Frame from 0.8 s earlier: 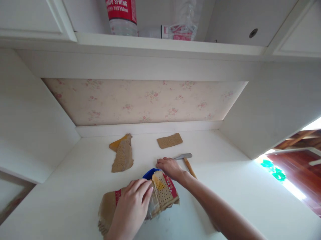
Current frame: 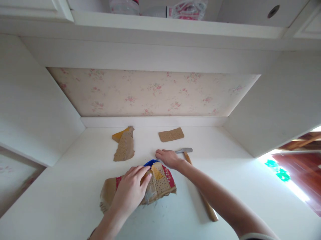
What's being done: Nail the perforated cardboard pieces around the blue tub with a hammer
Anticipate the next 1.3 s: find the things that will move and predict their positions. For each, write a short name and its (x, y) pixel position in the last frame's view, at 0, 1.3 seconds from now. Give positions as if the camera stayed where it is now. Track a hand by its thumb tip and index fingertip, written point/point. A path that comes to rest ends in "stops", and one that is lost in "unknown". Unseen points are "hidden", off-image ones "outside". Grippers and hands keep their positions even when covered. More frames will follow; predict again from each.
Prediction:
large perforated cardboard with red stripes: (148, 187) (134, 187)
left hand: (149, 174)/(151, 167) (163, 164)/(168, 163)
right hand: (158, 161)/(156, 157) (169, 168)/(163, 168)

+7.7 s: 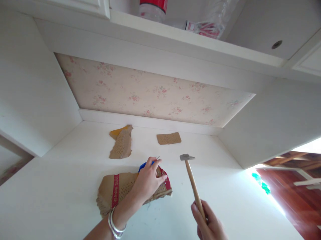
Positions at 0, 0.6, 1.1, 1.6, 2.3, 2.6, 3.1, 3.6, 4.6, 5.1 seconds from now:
wooden-handled hammer: hidden (189, 184) (188, 184) (187, 182) (186, 183) (187, 183) (180, 166) stops
small metal nail: hidden (156, 158) (156, 158) (154, 156) (152, 154) (152, 155) (149, 143) (161, 153) (162, 165) (162, 164)
left hand: (164, 174)/(164, 162) (149, 157)/(150, 155) (154, 158)/(151, 157) (154, 160)/(154, 156) (151, 160)/(147, 159) (150, 156)/(146, 154) (146, 145)/(143, 149) (159, 156)/(163, 156) (159, 178)/(163, 167) (160, 178)/(163, 166)

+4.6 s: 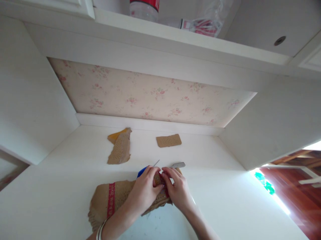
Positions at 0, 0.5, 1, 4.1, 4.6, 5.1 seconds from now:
left hand: (158, 184)/(162, 173) (159, 185)/(162, 172) (162, 173)/(163, 175) (165, 180)/(165, 177) (165, 183)/(162, 166) (165, 182)/(162, 167)

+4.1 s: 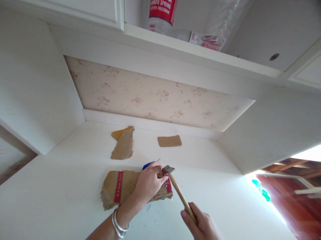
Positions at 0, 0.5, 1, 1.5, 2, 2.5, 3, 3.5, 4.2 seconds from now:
large perforated cardboard with red stripes: (133, 185) (133, 184) (132, 184) (144, 187) stops
wooden-handled hammer: hidden hidden hidden (203, 197) (200, 189) (200, 188) (203, 193) stops
small metal nail: (159, 160) (159, 160) (159, 160) (159, 160) (161, 151) (163, 142) (160, 164) (169, 193) (169, 184)
left hand: (166, 176)/(166, 174) (166, 179)/(165, 163) (166, 178)/(164, 164) (161, 154)/(157, 158) (161, 160)/(161, 156) (161, 147)/(160, 151) (159, 167)/(160, 166) (168, 197)/(173, 190) (168, 183)/(169, 183)

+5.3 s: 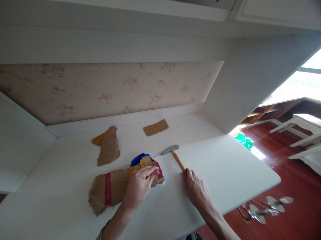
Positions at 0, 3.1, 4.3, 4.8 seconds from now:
left hand: (158, 171)/(161, 169) (160, 174)/(160, 177) (162, 179)/(157, 162) (160, 215)/(163, 208)

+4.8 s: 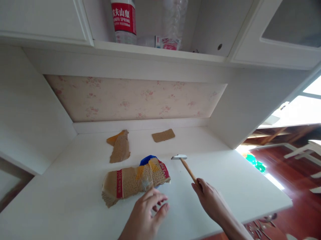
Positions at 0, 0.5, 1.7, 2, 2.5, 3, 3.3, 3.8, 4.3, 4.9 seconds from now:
large perforated cardboard with red stripes: (136, 180) (136, 180) (129, 166) (112, 159) (119, 149) (129, 147) (135, 147) (128, 152) (130, 149) (135, 148)
wooden-handled hammer: (192, 174) (185, 169) (184, 165) (188, 171) stops
blue plastic tub: (147, 161) (147, 161) (147, 161) (153, 174) (148, 186) (147, 181) stops
left hand: (169, 205)/(171, 202) (145, 194)/(147, 197) (136, 181)/(136, 179) (125, 169)/(124, 168) (129, 156)/(128, 157) unknown
right hand: (194, 183)/(196, 190) (190, 178)/(189, 180) (183, 175)/(183, 167) (163, 170)/(163, 168) (160, 179)/(156, 178) (158, 156)/(160, 151) (155, 152)/(154, 151) (151, 159)/(149, 153) (151, 157)/(149, 152) (148, 159)/(145, 156)

